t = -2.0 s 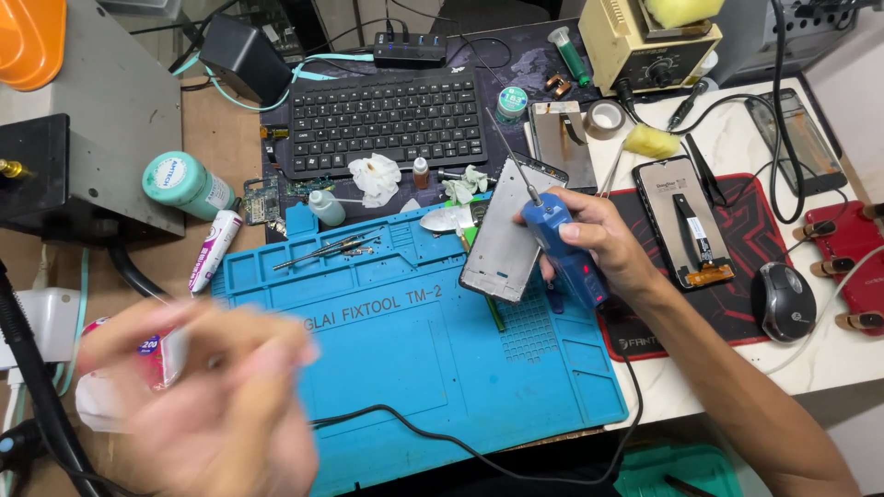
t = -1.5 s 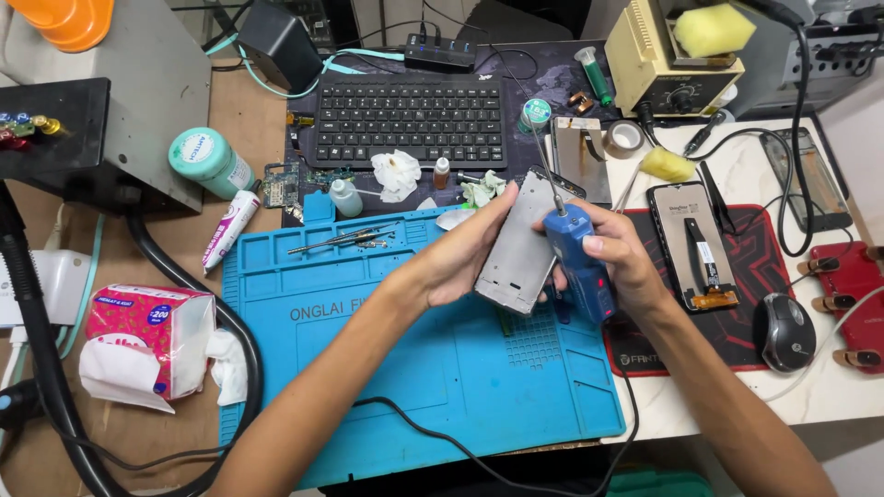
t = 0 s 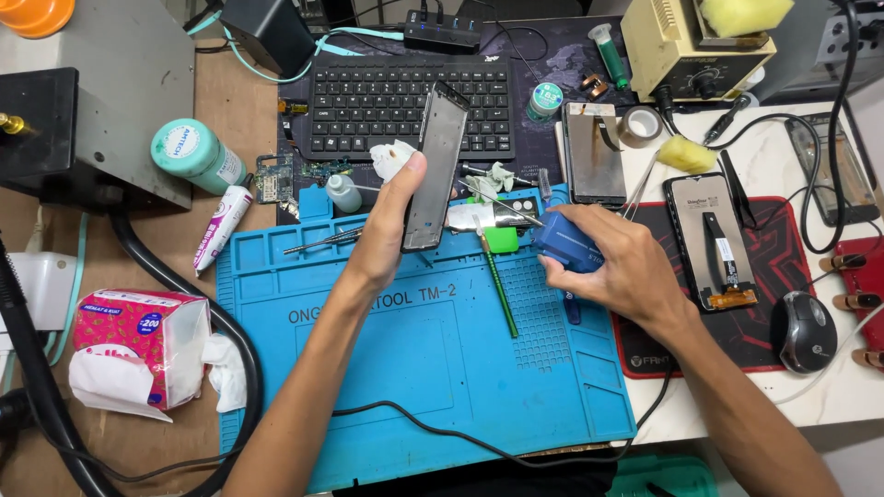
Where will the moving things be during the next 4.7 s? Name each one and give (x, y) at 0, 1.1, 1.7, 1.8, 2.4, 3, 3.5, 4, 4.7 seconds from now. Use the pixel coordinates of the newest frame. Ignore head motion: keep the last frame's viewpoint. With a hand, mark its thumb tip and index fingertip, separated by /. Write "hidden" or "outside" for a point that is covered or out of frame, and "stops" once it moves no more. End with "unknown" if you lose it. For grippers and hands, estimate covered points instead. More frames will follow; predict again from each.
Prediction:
left hand: (417, 160)/(459, 177) (428, 167)/(468, 190) (432, 167)/(467, 161) (436, 164)/(467, 142) (442, 171)/(472, 145) (441, 166)/(472, 140) (434, 164)/(477, 152) (422, 178)/(467, 189) (431, 178)/(471, 171)

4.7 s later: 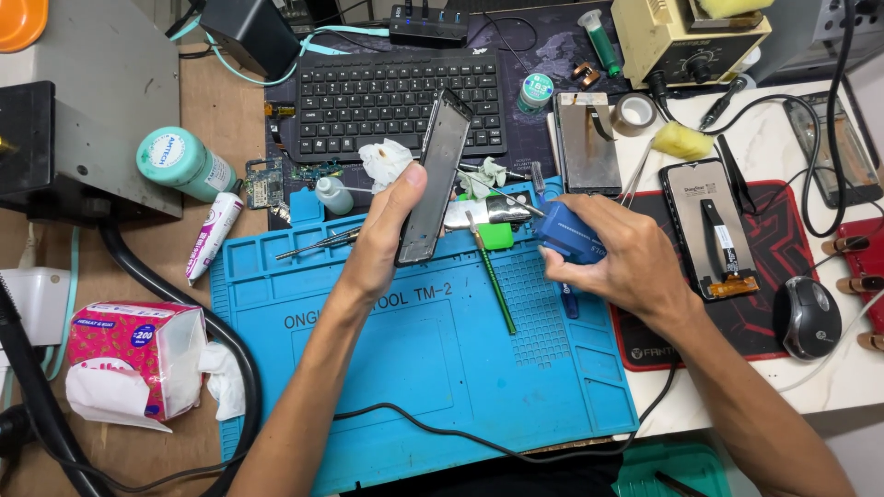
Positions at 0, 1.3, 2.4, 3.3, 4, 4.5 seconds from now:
gray metal phone frame: (434, 177) (434, 177) (428, 174) (384, 156) (417, 165) (416, 166)
blue corded rotary glue remover tool: (570, 235) (572, 233) (571, 238) (563, 248) stops
left hand: (419, 178)/(461, 168) (419, 183)/(453, 155) (403, 167)/(457, 194) (376, 159)/(395, 115) (396, 161)/(438, 166) (390, 159)/(438, 178)
right hand: (540, 254)/(553, 204) (541, 253)/(556, 204) (539, 256)/(555, 204) (539, 267)/(541, 223) stops

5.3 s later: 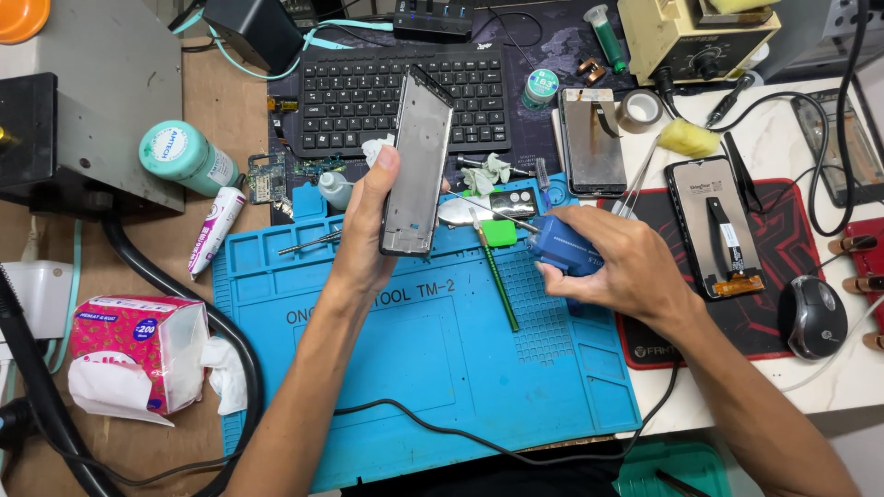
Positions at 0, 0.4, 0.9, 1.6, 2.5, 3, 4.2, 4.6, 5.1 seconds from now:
gray metal phone frame: (417, 163) (423, 166) (423, 168) (426, 166) (432, 168) stops
left hand: (387, 152)/(442, 174) (394, 154)/(448, 176) (392, 153)/(447, 174) (406, 165)/(445, 153) (424, 167)/(450, 140) (430, 172)/(457, 145) (429, 172)/(461, 146) (428, 167)/(459, 140) (432, 164)/(463, 136)

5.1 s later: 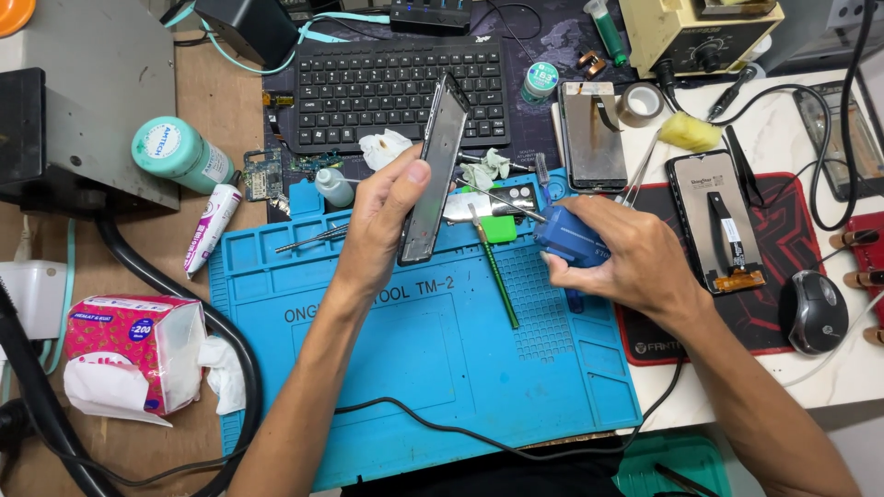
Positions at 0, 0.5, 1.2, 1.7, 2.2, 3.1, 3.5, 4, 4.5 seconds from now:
gray metal phone frame: (434, 170) (436, 171) (438, 171) (435, 171) (432, 168) (430, 167) (430, 168) (426, 167) (414, 160)
left hand: (430, 161)/(462, 132) (429, 168)/(460, 141) (430, 166)/(459, 137) (426, 165)/(456, 139) (421, 170)/(448, 142) (414, 173)/(443, 146) (410, 170)/(447, 180) (404, 162)/(448, 185) (382, 142)/(441, 161)
right hand: (543, 260)/(555, 210) (543, 260)/(555, 211) (543, 262)/(554, 213) (541, 263)/(552, 212) (538, 265)/(549, 215) (539, 266)/(547, 217) (543, 264)/(552, 214) (541, 269)/(547, 219) (539, 271)/(541, 222)

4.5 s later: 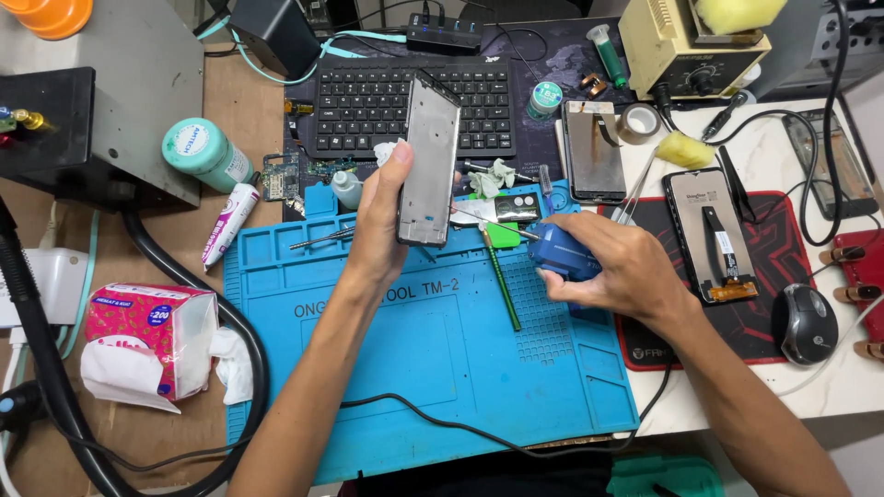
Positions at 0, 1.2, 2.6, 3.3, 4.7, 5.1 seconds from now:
gray metal phone frame: (430, 160) (437, 156) (446, 154) (449, 158) (439, 157) (436, 157)
blue corded rotary glue remover tool: (565, 254) (582, 237) (571, 250) (570, 248) (570, 253) (570, 255)
left hand: (402, 142)/(454, 163) (403, 143)/(462, 149) (421, 157)/(450, 135) (425, 159)/(457, 135) (412, 160)/(444, 128) (407, 162)/(440, 131)
right hand: (541, 273)/(544, 227) (552, 256)/(567, 201) (543, 269)/(551, 222) (546, 265)/(553, 221) (543, 269)/(551, 227) (542, 273)/(549, 230)

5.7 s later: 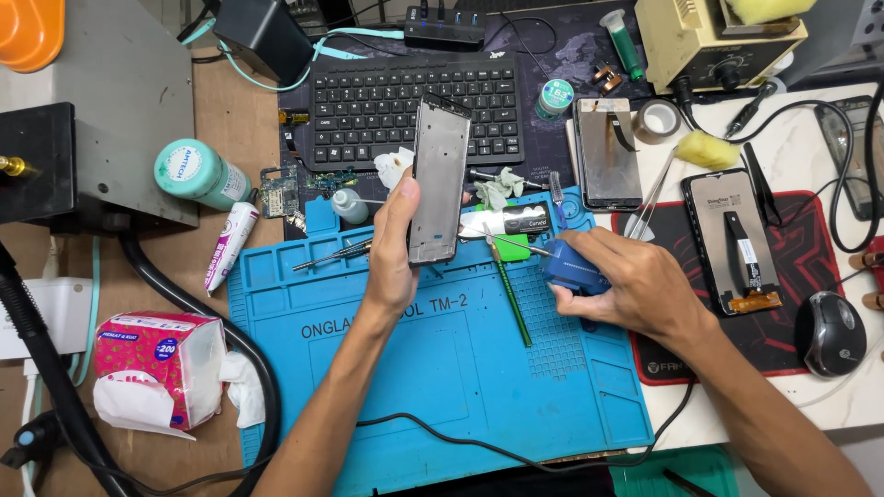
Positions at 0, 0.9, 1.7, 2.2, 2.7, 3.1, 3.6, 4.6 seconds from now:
gray metal phone frame: (439, 181) (441, 181) (447, 182) (440, 192) (460, 198) (475, 206) (458, 186) (519, 290)
blue corded rotary glue remover tool: (576, 268) (582, 265) (582, 269) (578, 271) (590, 257) (602, 247) (590, 263) (570, 312)
left hand: (408, 186)/(441, 147) (410, 190)/(443, 151) (420, 194)/(452, 150) (424, 206)/(439, 153) (432, 203)/(457, 158) (453, 209)/(485, 168) (435, 186)/(456, 168) (465, 208)/(466, 205)
right hand: (551, 285)/(557, 241) (557, 284)/(563, 239) (555, 287)/(561, 240) (553, 288)/(561, 242) (563, 275)/(575, 229) (574, 265)/(591, 219) (568, 282)/(567, 243) (550, 299)/(518, 284)

